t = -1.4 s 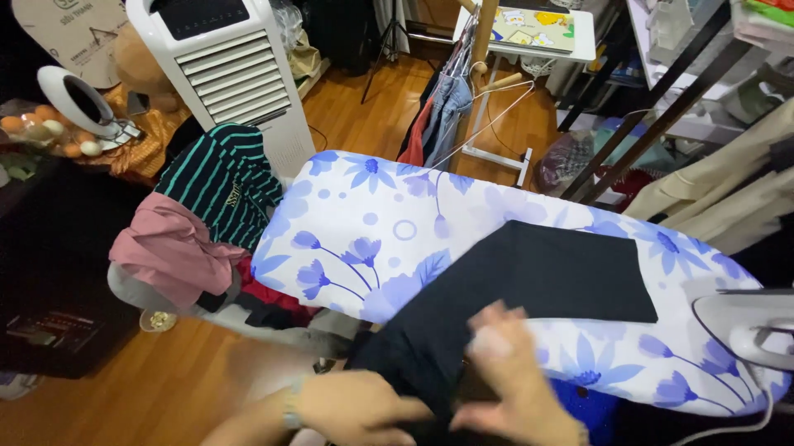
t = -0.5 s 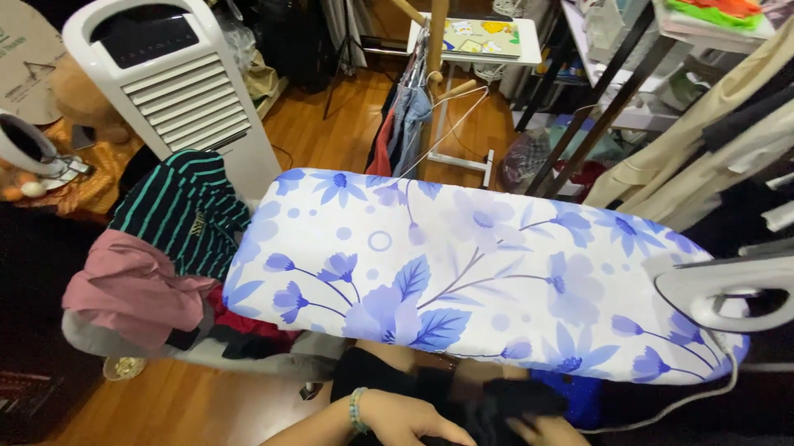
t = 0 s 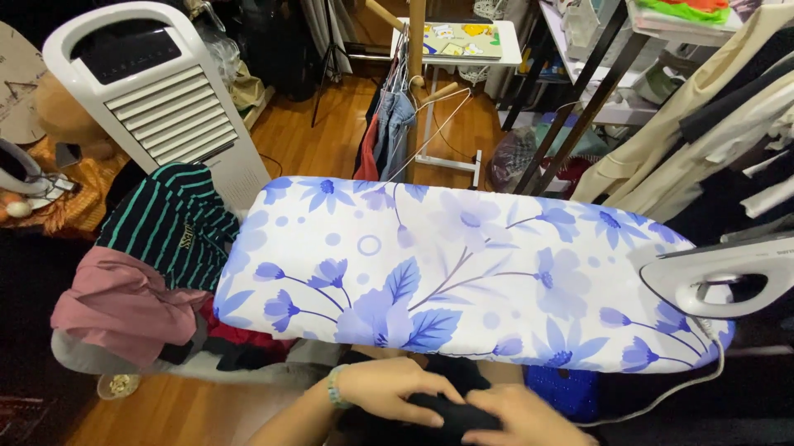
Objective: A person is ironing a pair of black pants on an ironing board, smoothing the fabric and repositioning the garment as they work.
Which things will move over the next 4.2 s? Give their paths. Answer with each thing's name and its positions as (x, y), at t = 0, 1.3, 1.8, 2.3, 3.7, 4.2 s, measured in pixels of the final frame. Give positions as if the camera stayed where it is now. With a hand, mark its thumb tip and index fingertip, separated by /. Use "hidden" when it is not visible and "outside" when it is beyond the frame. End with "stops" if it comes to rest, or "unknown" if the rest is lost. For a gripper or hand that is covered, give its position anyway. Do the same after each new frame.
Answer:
black pants: (453, 411) (515, 396) (505, 392) (452, 336) (456, 256) (455, 261)
left hand: (439, 424)/(460, 406) (406, 408)/(401, 401) (336, 384)/(340, 371) (192, 303)/(195, 297) (405, 282)/(414, 250) (323, 237)/(318, 212)

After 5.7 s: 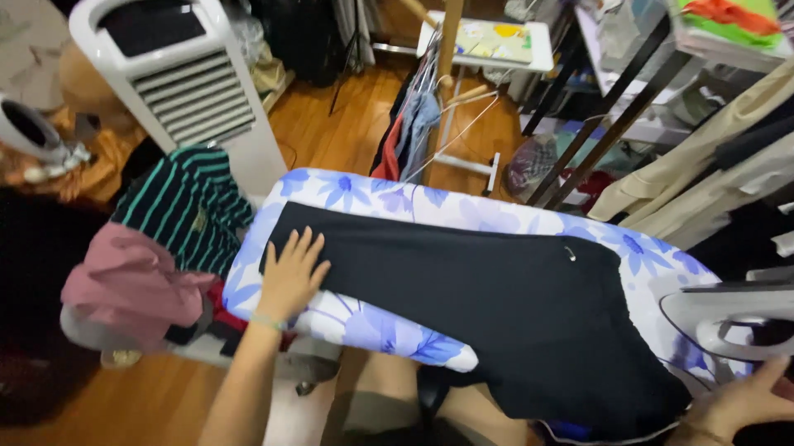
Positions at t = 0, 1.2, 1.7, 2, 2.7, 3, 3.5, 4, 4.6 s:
white and purple steam iron: (732, 322) (453, 268) (417, 245) (393, 241) (356, 262) (345, 249) (320, 258) (301, 254) (312, 245)
left hand: (327, 266)/(322, 237) (298, 206)/(286, 210) (292, 202)/(284, 212) (289, 200)/(283, 209) (286, 201)/(281, 210) (285, 201)/(281, 211) (284, 202)/(282, 210) (283, 203)/(281, 209) (271, 196)/(275, 203)
right hand: (780, 353)/(782, 367) (434, 259)/(471, 251) (395, 232)/(427, 223) (370, 232)/(401, 217) (339, 261)/(364, 232) (323, 249)/(353, 226) (299, 259)/(327, 232) (279, 256)/(310, 230) (287, 237)/(320, 219)

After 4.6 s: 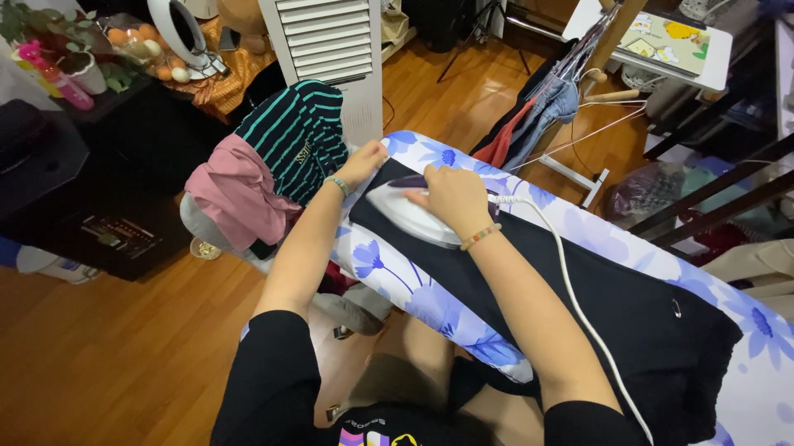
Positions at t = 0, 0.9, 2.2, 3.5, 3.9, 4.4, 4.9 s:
white and purple steam iron: (419, 209) (442, 200) (541, 242) (559, 323) (621, 279) (606, 361) (708, 389)
left hand: (387, 150)/(388, 157) (398, 158)/(390, 161) stops
right hand: (403, 195)/(436, 186) (428, 179)/(459, 178) (530, 229)/(569, 222) (550, 314)/(592, 312) (607, 259)/(655, 268) (601, 343)/(643, 353) (705, 355)/(758, 403)

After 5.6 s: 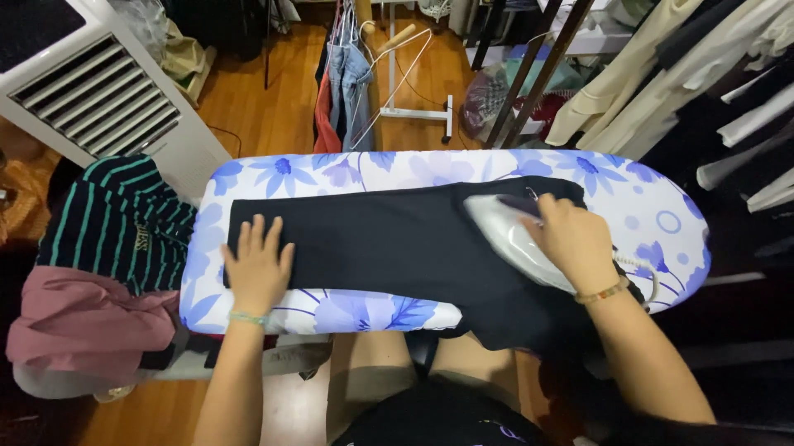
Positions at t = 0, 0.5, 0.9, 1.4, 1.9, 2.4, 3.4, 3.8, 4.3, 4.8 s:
white and purple steam iron: (524, 240) (542, 238) (580, 269) (573, 240) (578, 236) (592, 274) (563, 280) (526, 223) (508, 216) (491, 225)
left hand: (289, 245)/(277, 221) (250, 241)/(227, 240) (237, 244)/(225, 246) stops
right hand: (524, 224)/(547, 213) (549, 215)/(558, 189) (587, 246)/(601, 226) (581, 217)/(599, 206) (583, 209)/(601, 196) (602, 252)/(625, 243) (561, 263)/(573, 239) (523, 206)/(550, 202) (497, 192)/(535, 197) (484, 206)/(521, 207)

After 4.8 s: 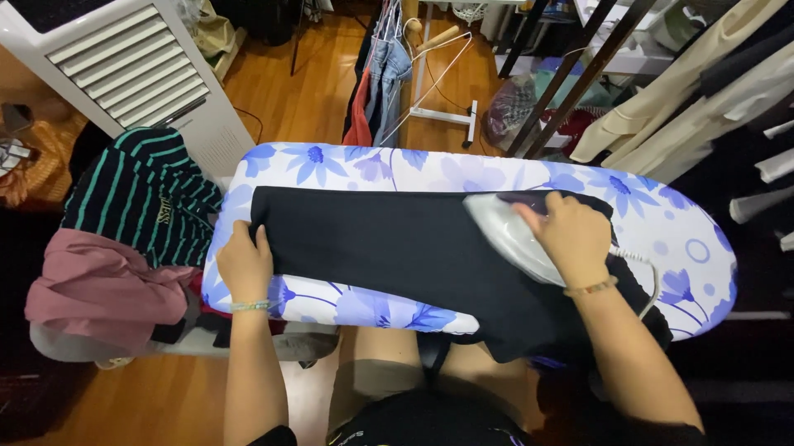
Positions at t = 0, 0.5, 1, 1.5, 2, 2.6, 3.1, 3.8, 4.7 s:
white and purple steam iron: (521, 234) (537, 256) (511, 269) (509, 296) (564, 276) (547, 241) (487, 232) (413, 261) (348, 254)
right hand: (517, 214)/(554, 219) (534, 229)/(569, 237) (511, 257)/(544, 249) (512, 287)/(538, 271) (564, 267)/(602, 271) (547, 229)/(580, 226) (479, 219)/(513, 215) (407, 258)/(431, 231) (336, 252)/(358, 222)

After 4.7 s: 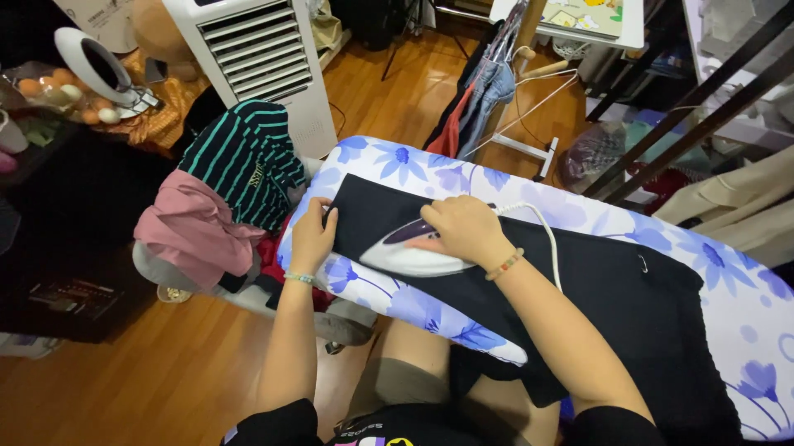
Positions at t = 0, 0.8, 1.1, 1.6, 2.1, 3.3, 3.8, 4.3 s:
black pants: (546, 287) (546, 287) (546, 287) (546, 287) (546, 287) (569, 310) (502, 291) (495, 300)
white and purple steam iron: (419, 249) (380, 230) (392, 215) (481, 293) outside outside stops
left hand: (335, 210)/(331, 206) (305, 209)/(300, 199) (336, 212)/(318, 204) (345, 214)/(327, 203) (343, 217)/(330, 222) (300, 225)/(284, 226) (510, 420)/(506, 349) (482, 396)/(471, 398)
right hand: (410, 244)/(437, 221) (366, 221)/(394, 203) (377, 199)/(406, 191) (484, 287)/(509, 270) outside (658, 399)/(693, 402) (512, 363)/(516, 337) (487, 413)/(525, 381)

